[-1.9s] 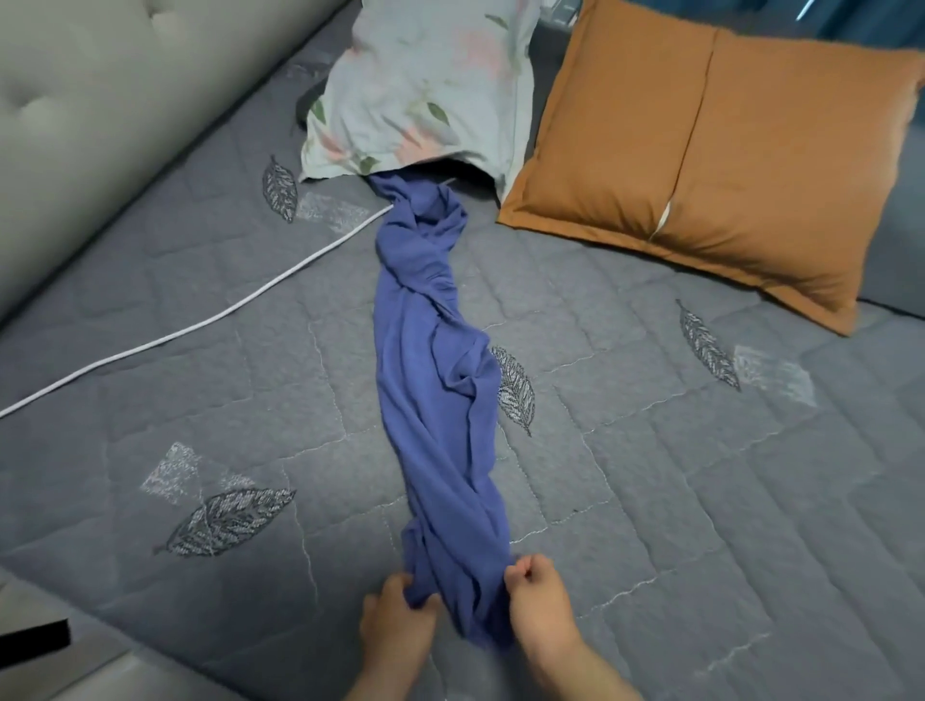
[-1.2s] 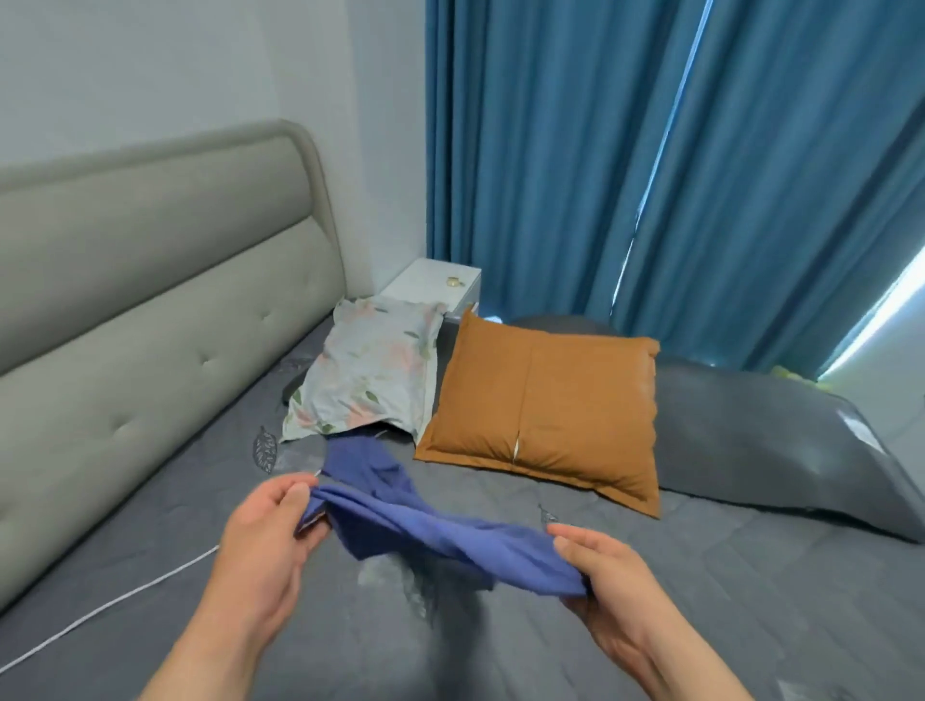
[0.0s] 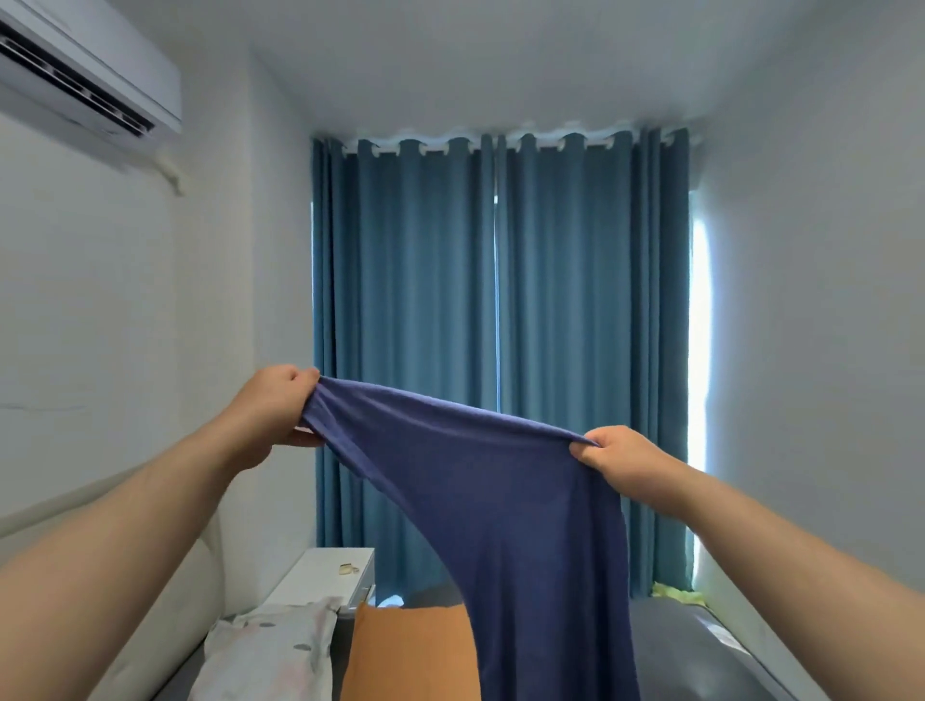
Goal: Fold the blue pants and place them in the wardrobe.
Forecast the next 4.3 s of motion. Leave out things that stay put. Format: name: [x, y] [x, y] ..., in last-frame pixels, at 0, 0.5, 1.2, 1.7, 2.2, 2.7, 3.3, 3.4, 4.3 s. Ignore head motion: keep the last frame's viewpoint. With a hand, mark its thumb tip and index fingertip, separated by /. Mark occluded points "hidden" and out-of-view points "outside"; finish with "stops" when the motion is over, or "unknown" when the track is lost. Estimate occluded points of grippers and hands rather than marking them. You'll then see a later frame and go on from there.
blue pants: [528, 535] [456, 527] [476, 596] [472, 582] [467, 567] [460, 556] [433, 535] [419, 526] [463, 510]
left hand: [314, 375]/[317, 400] [410, 264]/[431, 269] [484, 619]/[473, 605] unknown
right hand: [572, 446]/[584, 467] [451, 647]/[442, 631] [440, 452]/[433, 457] unknown

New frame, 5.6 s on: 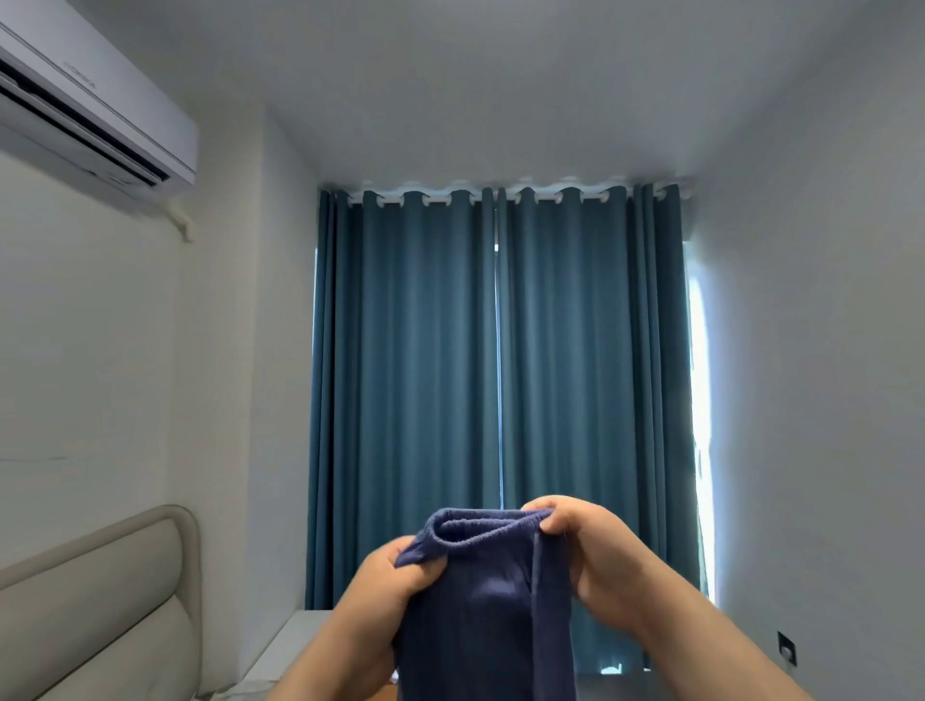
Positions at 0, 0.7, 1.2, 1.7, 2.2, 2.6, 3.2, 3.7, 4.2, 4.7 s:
blue pants: [484, 607] [475, 615] [471, 682] [468, 687] [494, 677] [476, 639] [481, 645] [472, 590] [442, 622] [472, 638]
left hand: [471, 571]/[464, 565] [404, 538]/[467, 565] outside/[473, 694] [461, 627]/[488, 651] [458, 587]/[418, 550] [431, 529]/[434, 507] [399, 523]/[413, 529] [414, 471]/[418, 490] [344, 471]/[407, 505] [443, 591]/[466, 587]
right hand: [537, 524]/[512, 520] [491, 498]/[473, 498] [529, 499]/[482, 546] [494, 652]/[480, 626] [523, 560]/[538, 522] [531, 554]/[506, 531] [513, 563]/[512, 563] [524, 449]/[490, 476] [484, 631]/[451, 603] [478, 599]/[462, 598]

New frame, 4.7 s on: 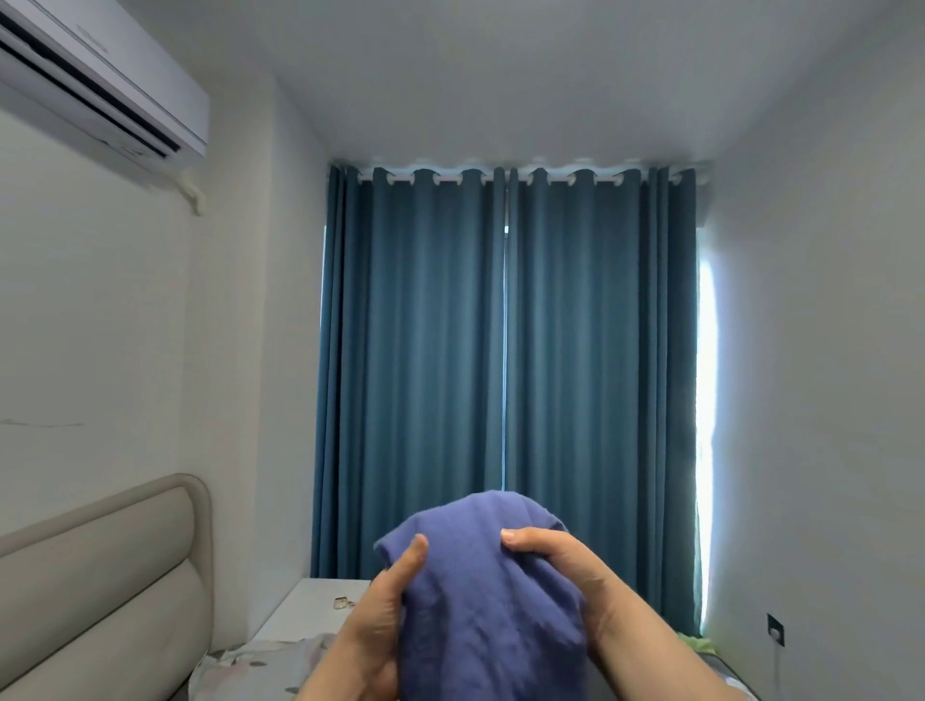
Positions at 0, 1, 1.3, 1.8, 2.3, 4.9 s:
blue pants: [484, 600] [467, 609] [459, 570] [435, 605] [394, 608] hidden
left hand: [459, 555]/[478, 554] [420, 541]/[407, 538] [432, 482]/[426, 491] [383, 509]/[375, 523] [385, 526]/[373, 576] unknown
right hand: [490, 564]/[473, 564] [507, 550]/[510, 546] [534, 472]/[511, 503] [485, 550]/[461, 570] [396, 558]/[382, 548] unknown

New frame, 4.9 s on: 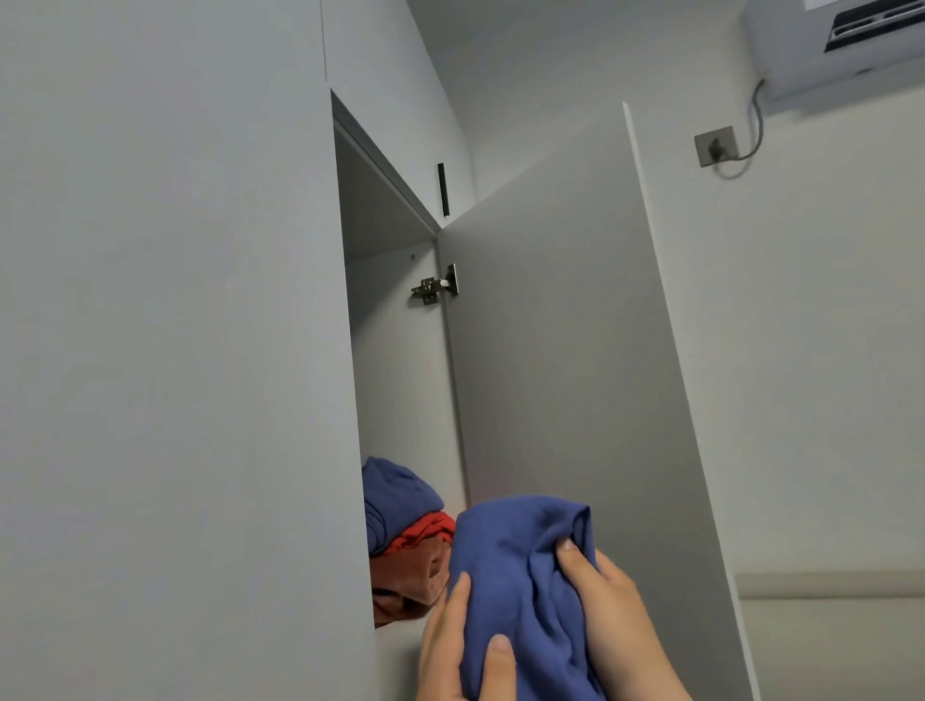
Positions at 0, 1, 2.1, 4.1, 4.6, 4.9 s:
blue pants: [528, 600] [367, 602] [318, 627] [384, 662] stops
white wardrobe door with black handle: [585, 477] [585, 477] [585, 477] [585, 477] [585, 477] outside
left hand: [494, 639]/[496, 583] [404, 551]/[348, 596] [355, 647]/[305, 626] outside outside outside
right hand: [550, 539]/[524, 548] [338, 570]/[319, 538] [372, 648]/[334, 602] outside outside outside

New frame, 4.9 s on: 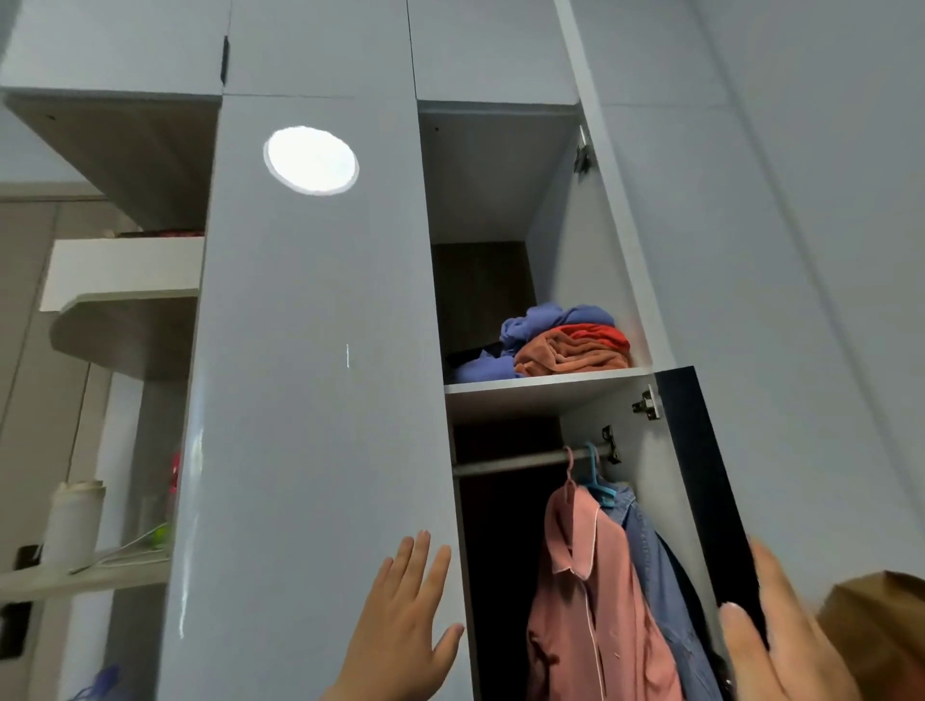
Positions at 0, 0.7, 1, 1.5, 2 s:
white wardrobe door with black handle: [676, 426] [573, 444] [568, 452] stops
left hand: [461, 651]/[441, 556] [423, 634]/[432, 580] [422, 624]/[426, 567] outside/[412, 594] outside/[412, 592]
right hand: [718, 598]/[727, 514] [484, 576]/[488, 578] [481, 608]/[475, 571] [494, 664]/[491, 572] [490, 652]/[487, 574]

